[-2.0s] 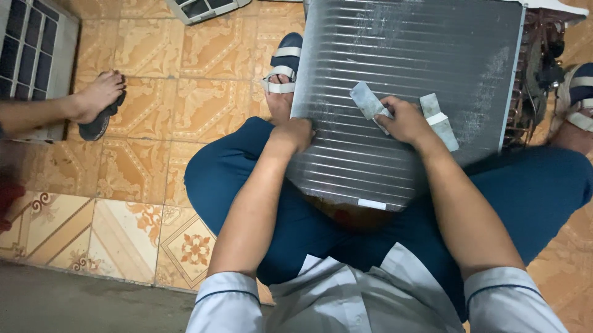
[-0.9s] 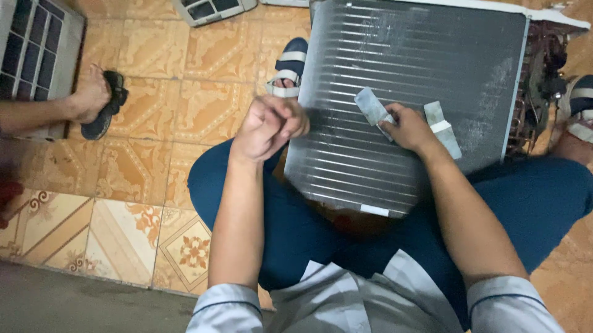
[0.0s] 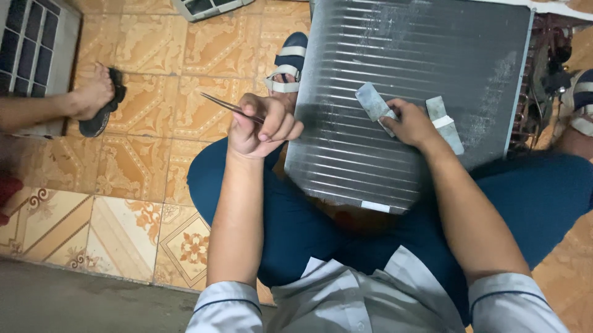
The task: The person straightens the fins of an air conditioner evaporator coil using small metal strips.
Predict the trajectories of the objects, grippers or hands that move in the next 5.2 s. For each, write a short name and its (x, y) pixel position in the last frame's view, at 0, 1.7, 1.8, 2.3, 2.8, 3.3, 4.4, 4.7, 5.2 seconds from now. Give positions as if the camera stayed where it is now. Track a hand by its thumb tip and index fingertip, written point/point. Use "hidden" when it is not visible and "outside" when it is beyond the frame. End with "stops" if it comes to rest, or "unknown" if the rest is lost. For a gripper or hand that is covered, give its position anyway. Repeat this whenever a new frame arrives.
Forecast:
bent metal strip: (377, 107) (380, 108) (380, 106) (378, 110) (375, 109) (378, 110) (385, 127) (386, 113) (379, 112)
thin metal tweezers: (233, 108) hidden hidden hidden hidden (321, 109) hidden hidden hidden
left hand: (233, 116)/(246, 111) (13, 204)/(14, 215) (4, 204)/(17, 213) (270, 145)/(277, 142) (356, 170)/(357, 173) (303, 118)/(307, 121) (309, 132)/(305, 133) (314, 119)/(312, 117) (308, 117)/(305, 113)
right hand: (383, 122)/(385, 109) (387, 120)/(386, 110) (387, 119)/(386, 109) (385, 123)/(386, 111) (383, 123)/(385, 111) (389, 122)/(385, 113) (398, 137)/(396, 133) (387, 131)/(396, 115) (379, 134)/(387, 110)

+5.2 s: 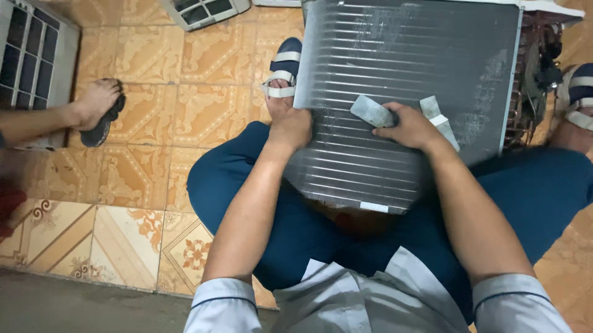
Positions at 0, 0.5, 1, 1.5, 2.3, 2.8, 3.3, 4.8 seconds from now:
bent metal strip: (375, 113) (361, 120) (360, 120) stops
left hand: (305, 120)/(302, 116) (309, 132)/(308, 128) (308, 132)/(308, 132) (309, 131)/(309, 131) (311, 131)/(312, 130) (312, 130)/(313, 130) (312, 129)/(314, 130) (317, 126)/(317, 125)
right hand: (376, 134)/(383, 111) (361, 137)/(368, 112) stops

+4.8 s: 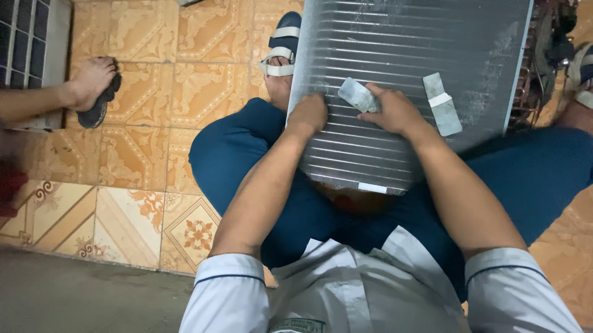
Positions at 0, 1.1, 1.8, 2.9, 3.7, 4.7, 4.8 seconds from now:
thin metal tweezers: hidden hidden hidden hidden hidden (239, 107) (193, 114)
left hand: (319, 107)/(319, 106) (318, 103)/(320, 97) (320, 105)/(320, 97) (320, 103)/(320, 103) (319, 102)/(320, 103) (236, 62)/(249, 54) (173, 76)/(185, 68)

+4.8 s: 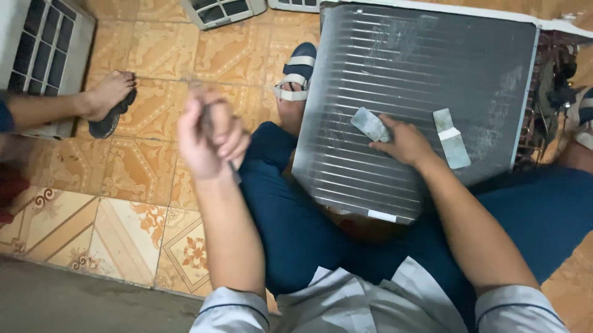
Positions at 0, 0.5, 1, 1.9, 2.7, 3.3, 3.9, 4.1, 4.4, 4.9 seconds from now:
thin metal tweezers: (213, 137) (202, 209) hidden hidden hidden hidden (336, 149) (338, 150) (337, 153) (365, 158)
left hand: (198, 101)/(210, 95) (179, 248)/(189, 247) (225, 218)/(231, 209) (279, 241)/(298, 240) (275, 207)/(292, 209) (301, 203)/(317, 208) (334, 156)/(338, 149) (333, 161)/(335, 154) (329, 162)/(331, 157) (340, 167)/(350, 165)

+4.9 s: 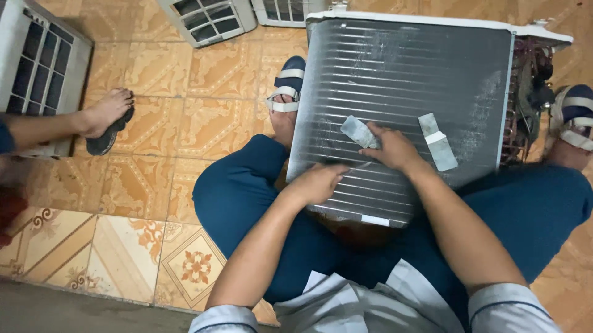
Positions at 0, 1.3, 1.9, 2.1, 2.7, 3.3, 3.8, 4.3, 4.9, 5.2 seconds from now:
bent metal strip: (361, 134) (355, 131) (349, 131) (348, 132) (348, 132) (348, 132) (348, 132) (357, 117) (346, 135) (347, 136)
left hand: (332, 177)/(342, 175) (307, 138)/(312, 133) (310, 138)/(315, 136) (310, 139)/(315, 136) (310, 139)/(312, 139) (308, 140)/(311, 144) (308, 143)/(311, 145) (310, 143)/(311, 143) stops
right hand: (364, 154)/(369, 126) (354, 151)/(361, 122) (349, 137)/(353, 125) (348, 138)/(353, 127) (348, 137)/(352, 127) (346, 138)/(351, 127) (345, 138)/(351, 128) (357, 124)/(361, 114) (347, 138)/(352, 136) (348, 138)/(353, 137)

